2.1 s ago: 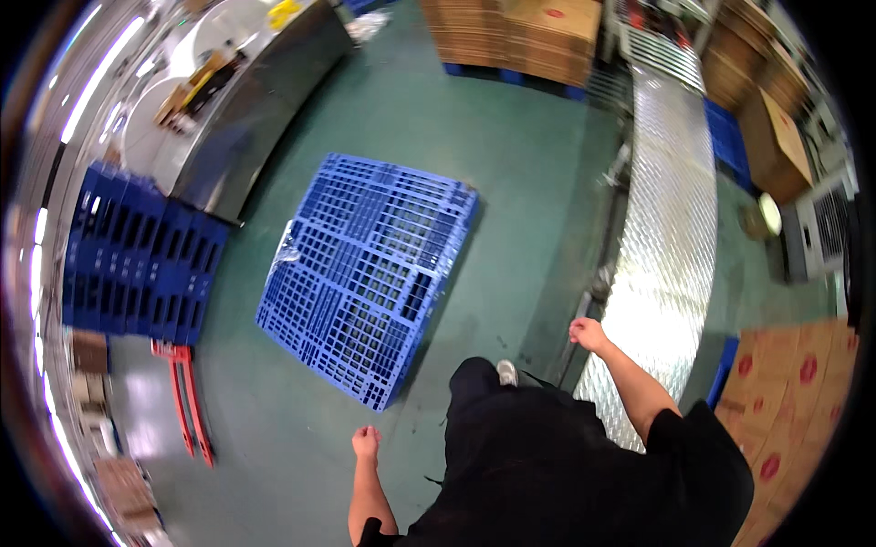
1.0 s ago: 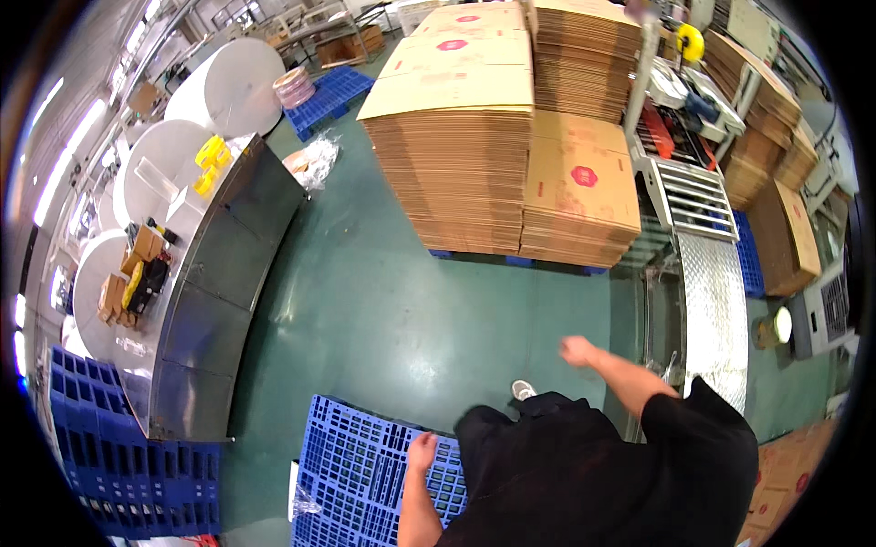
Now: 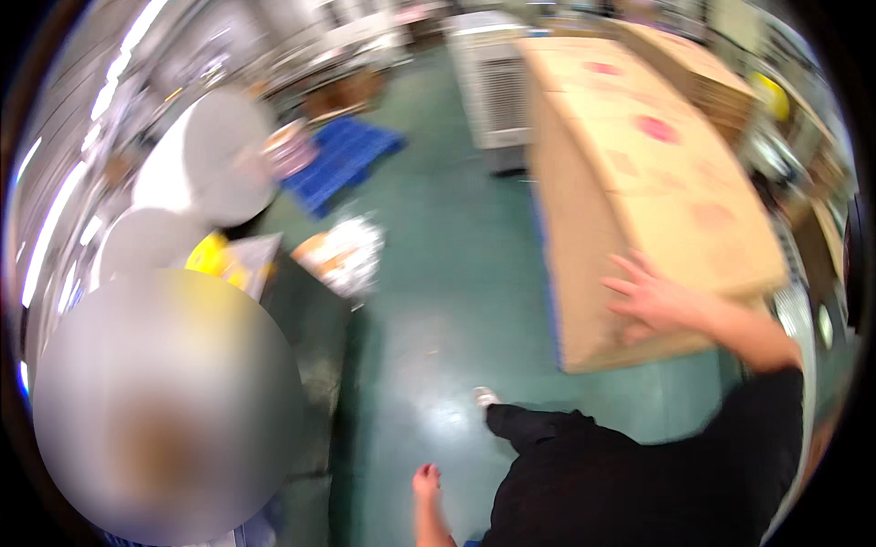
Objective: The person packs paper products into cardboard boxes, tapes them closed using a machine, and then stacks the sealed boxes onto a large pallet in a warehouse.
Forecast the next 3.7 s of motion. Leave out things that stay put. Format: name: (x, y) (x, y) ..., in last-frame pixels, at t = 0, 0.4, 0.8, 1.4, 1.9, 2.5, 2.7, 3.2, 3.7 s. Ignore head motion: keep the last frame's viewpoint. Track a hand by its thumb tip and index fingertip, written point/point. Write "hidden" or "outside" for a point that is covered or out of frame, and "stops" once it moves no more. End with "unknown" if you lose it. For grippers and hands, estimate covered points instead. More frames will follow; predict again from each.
left hand: (431, 465)/(431, 463) (373, 391)/(376, 395) (338, 252)/(339, 255) (336, 173)/(336, 176) (355, 157)/(356, 158) (416, 72)/(417, 75) (418, 74)/(421, 77) (446, 59)/(447, 61) (518, 30)/(520, 32)
right hand: (624, 331)/(619, 305) (399, 316)/(392, 308) (360, 223)/(359, 233) (374, 143)/(378, 145) (383, 102)/(385, 104) (462, 106)/(465, 110) (469, 94)/(473, 99) (482, 66)/(485, 69) (530, 70)/(532, 75)

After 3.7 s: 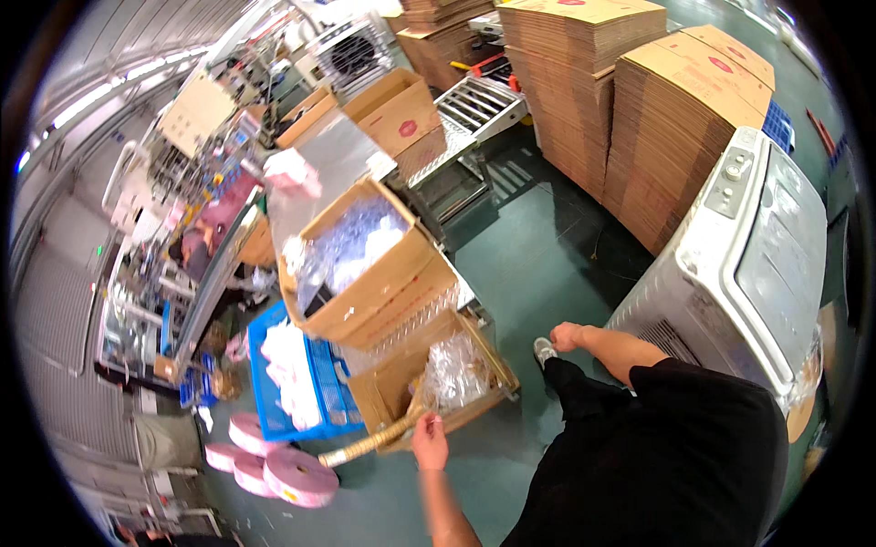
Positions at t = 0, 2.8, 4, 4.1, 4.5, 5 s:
brown cardboard box with red logo: hidden (386, 42) (427, 101) (423, 101) (416, 109) (419, 121)
left hand: (437, 419)/(433, 414) (353, 87)/(350, 87) (390, 114)/(388, 128) (387, 115)/(384, 127) (400, 124)/(394, 132) (405, 166)/(406, 160)

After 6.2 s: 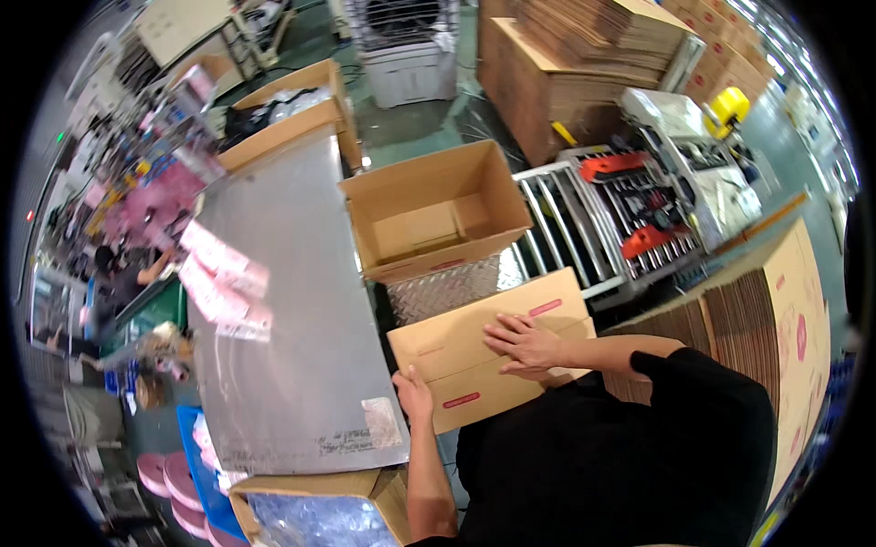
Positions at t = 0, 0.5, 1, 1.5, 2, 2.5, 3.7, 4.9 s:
brown cardboard box with red logo: (493, 350) (531, 371) (632, 333) (560, 315) (525, 314) (489, 296) (374, 336) (374, 336)
pink tissue pack: (212, 291) (212, 291) (212, 291) (212, 291) (212, 291) (212, 291) (196, 294) (242, 432)
pink tissue pack: (216, 256) (216, 256) (216, 256) (216, 256) (216, 256) (216, 256) (216, 256) (252, 397)
pink tissue pack: hidden hidden hidden (103, 355) (103, 355) (103, 355) (103, 355) (203, 287)
left hand: (412, 371)/(403, 371) (442, 384)/(433, 376) (490, 367)/(489, 354) (443, 330)/(454, 306) (431, 338)/(433, 334) (398, 324)/(383, 310) (242, 309)/(213, 292) (318, 413)/(280, 405)
right hand: (505, 367)/(490, 340) (618, 323)/(608, 338) (706, 462)/(712, 444) (718, 321)/(713, 305) (622, 275)/(620, 260) (592, 275)/(587, 259) (328, 274)/(303, 245) (215, 312)/(197, 292)

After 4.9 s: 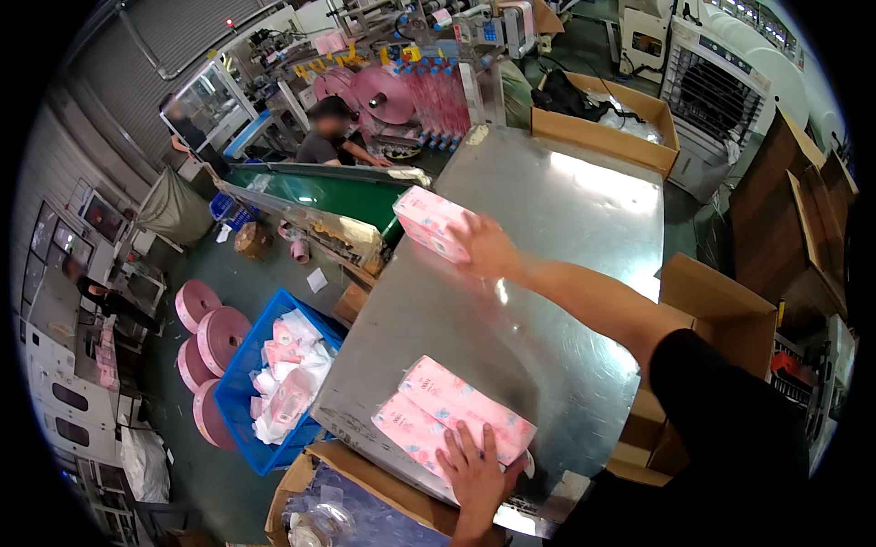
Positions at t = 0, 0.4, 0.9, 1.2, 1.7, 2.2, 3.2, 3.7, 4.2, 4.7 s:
pink tissue pack: (422, 438) (424, 438) (434, 454) (443, 479) stops
pink tissue pack: (467, 408) (468, 405) (474, 419) (476, 449) stops
pink tissue pack: (438, 224) (474, 283) (515, 346) (499, 407) stops
left hand: (526, 462)/(487, 430) (515, 458)/(485, 426) (518, 461)/(483, 435) (529, 480)/(492, 456) (485, 447)/(447, 434) (477, 446)/(441, 433) (471, 447)/(436, 437) unknown
right hand: (461, 271)/(454, 234) (517, 335)/(529, 286) (561, 408)/(574, 363) (530, 442)/(524, 403) (504, 444)/(491, 413) (504, 452)/(490, 413) unknown

